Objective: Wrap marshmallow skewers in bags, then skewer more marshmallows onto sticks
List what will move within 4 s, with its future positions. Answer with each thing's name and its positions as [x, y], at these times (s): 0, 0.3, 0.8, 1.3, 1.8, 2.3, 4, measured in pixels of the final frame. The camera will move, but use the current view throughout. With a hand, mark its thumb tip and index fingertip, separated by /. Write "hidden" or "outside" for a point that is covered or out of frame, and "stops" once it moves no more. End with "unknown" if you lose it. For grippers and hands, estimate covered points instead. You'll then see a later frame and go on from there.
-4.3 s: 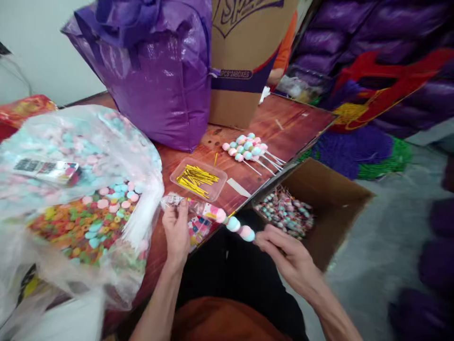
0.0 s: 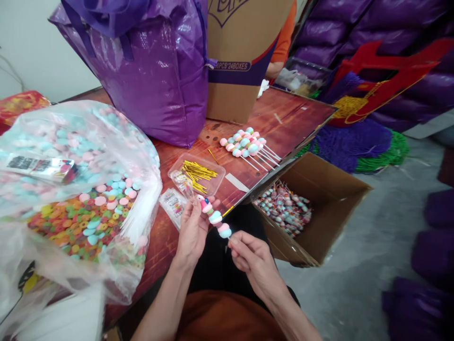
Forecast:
pastel marshmallow skewer: [217, 220] [227, 218] [236, 187] [229, 193] [237, 193] [235, 194] [232, 223]
clear printed candy bag: [193, 192] [188, 191] [201, 196] [201, 195] [202, 200] [202, 205] [189, 201]
left hand: [203, 199]/[200, 200] [193, 195]/[194, 196] [211, 205]/[217, 203] [202, 202]/[201, 200] [204, 205]/[204, 207] [202, 202]/[201, 208] [180, 198]/[183, 200]
right hand: [230, 238]/[230, 249] [241, 236]/[241, 245] [224, 209]/[222, 217] [220, 216]/[229, 232] [225, 212]/[233, 230] [218, 219]/[222, 228] [255, 245]/[247, 245]

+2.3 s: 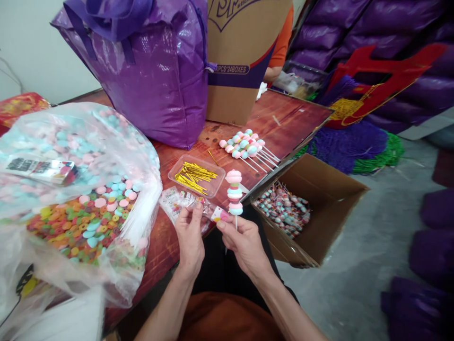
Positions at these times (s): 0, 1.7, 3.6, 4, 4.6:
pastel marshmallow skewer: [235, 195] [232, 224] [227, 224] [222, 222] [217, 221]
clear printed candy bag: [202, 207] [189, 202] [193, 203] [195, 205] [198, 201]
left hand: [202, 204]/[201, 210] [180, 199]/[183, 202] [192, 201]/[194, 205] [196, 200]/[195, 201] [203, 200]/[203, 202]
right hand: [218, 220]/[222, 229] [255, 246]/[247, 247] [248, 243]/[241, 245] [244, 241]/[233, 238] [230, 236]/[228, 247]

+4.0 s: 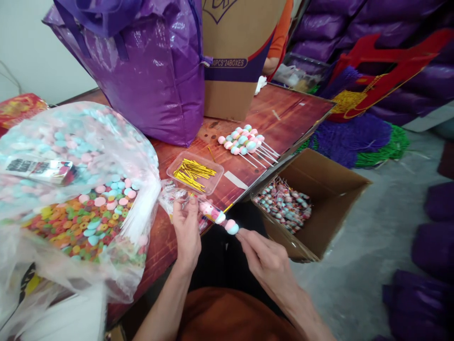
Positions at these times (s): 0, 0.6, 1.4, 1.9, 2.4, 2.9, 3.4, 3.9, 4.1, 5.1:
pastel marshmallow skewer: [221, 219] [216, 218] [213, 206] [204, 207] [196, 200] [183, 197] [156, 198] [163, 193] [164, 192] [198, 190]
clear printed candy bag: [194, 202] [196, 198] [202, 187] [196, 196] [193, 197] [182, 196] [156, 196] [162, 190] [164, 189] [199, 187]
left hand: [194, 197]/[194, 198] [201, 197]/[202, 199] [216, 202]/[221, 205] [202, 193]/[204, 195] [199, 196]/[202, 198] [198, 205]/[204, 205] [162, 206]/[161, 216] [167, 201]/[169, 215] [171, 202]/[170, 211] [198, 208]/[194, 212]
right hand: [243, 237]/[232, 234] [229, 232]/[227, 243] [222, 218]/[221, 230] [214, 219]/[217, 232] [217, 232]/[217, 244] [203, 220]/[207, 235] [183, 208]/[187, 222] [198, 170]/[196, 170] [198, 169]/[197, 170] [200, 209]/[204, 218]

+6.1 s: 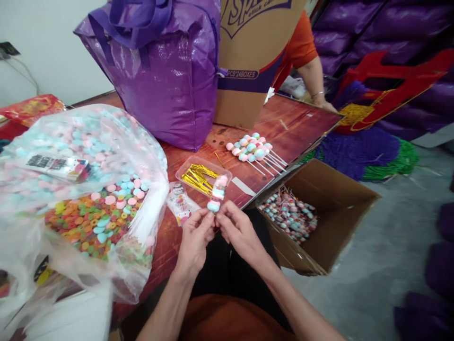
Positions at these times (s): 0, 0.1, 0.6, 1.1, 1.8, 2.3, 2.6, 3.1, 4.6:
pastel marshmallow skewer: [217, 196] [212, 195] [219, 197] [247, 214] hidden hidden hidden hidden hidden
clear printed candy bag: [218, 194] [212, 193] [219, 194] [245, 211] hidden hidden hidden hidden hidden
gold twist tie: [214, 216] [216, 218] [218, 217] [255, 242] hidden hidden hidden hidden hidden
clear printed candy bag: hidden hidden hidden hidden [192, 217] [181, 205] [210, 208] [226, 199] [223, 199]
left hand: [215, 214]/[214, 215] [213, 212]/[211, 215] [216, 211]/[219, 212] [255, 230]/[257, 247] [184, 211]/[186, 214] [184, 207]/[183, 211] [206, 211]/[201, 216] [217, 208]/[214, 209] [221, 193]/[212, 194]
right hand: [219, 214]/[219, 221] [222, 215]/[215, 219] [225, 218]/[221, 226] [264, 236]/[256, 243] [267, 213]/[266, 215] [226, 229]/[221, 230] [211, 219]/[212, 224] [235, 212]/[239, 228] [247, 193]/[252, 214]

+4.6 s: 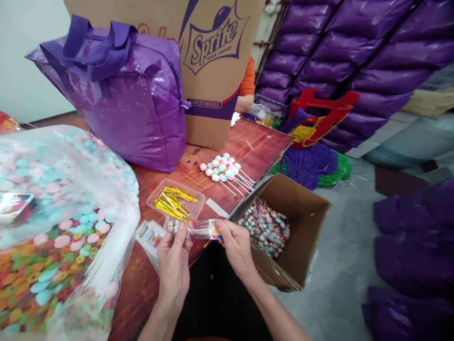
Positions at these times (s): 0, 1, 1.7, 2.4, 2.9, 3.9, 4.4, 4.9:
clear printed candy bag: [194, 228] [170, 220] [173, 230] [180, 233] [180, 234] [180, 230] [177, 224] [179, 221]
pastel marshmallow skewer: hidden [219, 224] [207, 243] [209, 241] [209, 246] [203, 248] stops
left hand: [188, 225]/[182, 224] [163, 214]/[159, 218] [166, 223]/[165, 222] [170, 223]/[170, 221] [172, 225]/[171, 224] [186, 233]/[185, 229] [196, 234]/[193, 231] [195, 235]/[196, 232]
right hand: [216, 220]/[223, 241] [241, 240]/[237, 243] [230, 252]/[227, 262] [232, 252]/[230, 264] [231, 255]/[232, 270] [218, 259]/[221, 275] [218, 262]/[219, 275] [213, 261]/[215, 279]

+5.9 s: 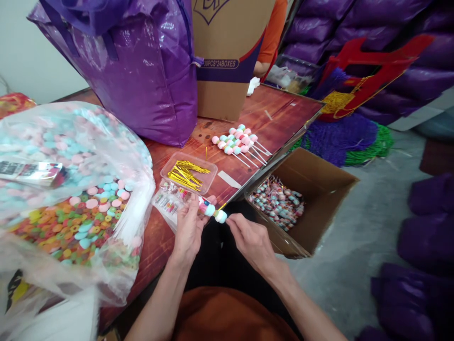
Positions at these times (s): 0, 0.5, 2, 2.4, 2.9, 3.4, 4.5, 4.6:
clear printed candy bag: [184, 194] [188, 190] [194, 198] [193, 198] [196, 197] [192, 196] [157, 189] [156, 189]
pastel marshmallow skewer: [211, 210] [205, 205] [203, 208] [200, 206] [197, 202] [192, 195] [158, 191] [157, 190]
left hand: [197, 193]/[205, 199] [208, 196]/[214, 203] [194, 188]/[199, 191] [203, 191]/[204, 196] [205, 195]/[208, 199] [203, 203]/[206, 202] [159, 204]/[165, 212] [160, 203]/[163, 216]
right hand: [229, 220]/[227, 228] [220, 219]/[220, 230] [214, 222]/[218, 235] [208, 217]/[214, 234] [210, 228]/[214, 245] [209, 229]/[211, 242] [189, 169]/[188, 169] [189, 169]/[188, 171]

